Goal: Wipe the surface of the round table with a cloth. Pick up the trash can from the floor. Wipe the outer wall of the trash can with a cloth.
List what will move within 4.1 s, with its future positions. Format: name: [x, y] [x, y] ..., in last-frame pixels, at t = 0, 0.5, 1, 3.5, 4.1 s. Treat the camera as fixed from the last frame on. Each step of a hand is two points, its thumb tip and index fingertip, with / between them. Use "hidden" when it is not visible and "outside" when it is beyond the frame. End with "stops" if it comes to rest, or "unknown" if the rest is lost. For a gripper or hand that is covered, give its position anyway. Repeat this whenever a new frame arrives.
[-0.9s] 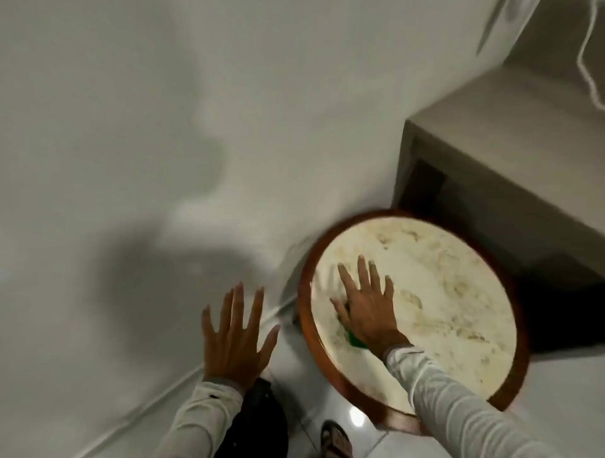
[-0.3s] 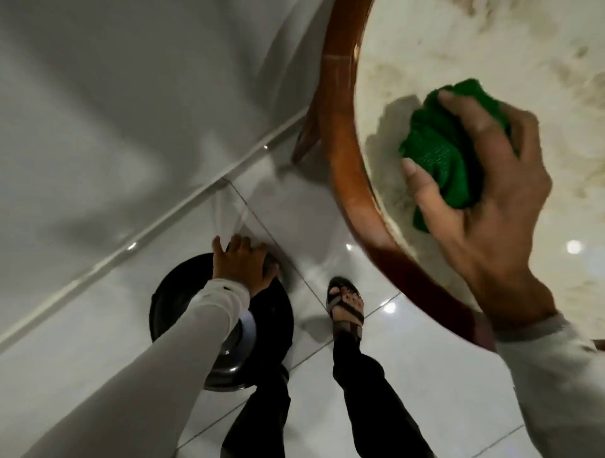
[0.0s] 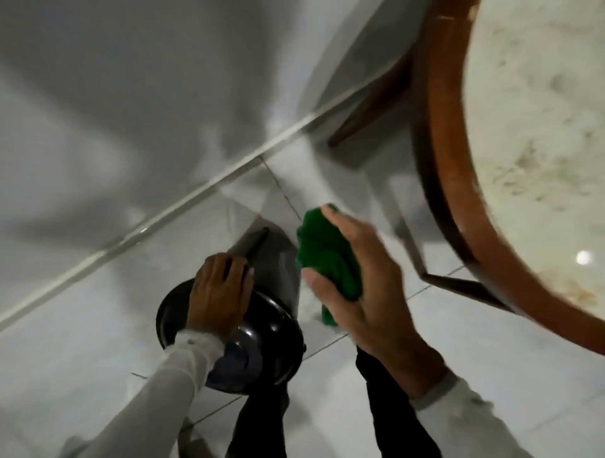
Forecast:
green cloth: [328, 260] [224, 278] [220, 283] [208, 335] [198, 345]
black lidded trash can: [241, 316] [205, 336] [210, 325] [202, 333] [211, 336]
left hand: [245, 271]/[238, 270] [136, 341]/[149, 330] [150, 299]/[164, 301] [114, 338]/[120, 339] [122, 352]/[146, 350]
right hand: [304, 271]/[321, 212] [214, 281]/[219, 262] [214, 280]/[217, 260] [208, 339]/[198, 318] [199, 360]/[187, 353]

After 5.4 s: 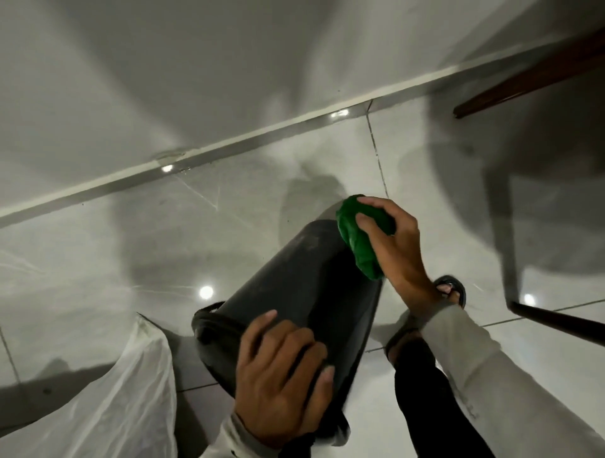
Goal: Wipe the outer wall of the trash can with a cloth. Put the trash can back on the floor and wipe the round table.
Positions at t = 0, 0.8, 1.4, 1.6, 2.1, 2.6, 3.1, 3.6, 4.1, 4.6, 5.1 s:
green cloth: [362, 234] [370, 339] [368, 290] [325, 307] [295, 307] [273, 307] [300, 307] [297, 284] [380, 287] [418, 220] outside
black lidded trash can: [295, 321] [302, 334] [304, 346] [301, 357] [291, 372] [280, 377] [287, 376] [290, 364] [293, 344] [301, 294] [377, 186]
left hand: [323, 354]/[315, 350] [255, 306]/[258, 275] [264, 347]/[236, 305] [261, 364]/[236, 316] [271, 379]/[240, 332] [258, 377]/[232, 335] [260, 374]/[234, 328] [270, 362]/[241, 318] [303, 319]/[311, 308] [309, 187]/[291, 210] [352, 88]/[298, 115]
right hand: [358, 215]/[356, 201] [367, 334]/[375, 313] [366, 271]/[369, 265] [311, 305]/[310, 286] [283, 303]/[280, 286] [265, 303]/[256, 291] [294, 306]/[285, 287] [291, 280]/[283, 269] [372, 282]/[378, 269] [440, 211]/[430, 223] outside

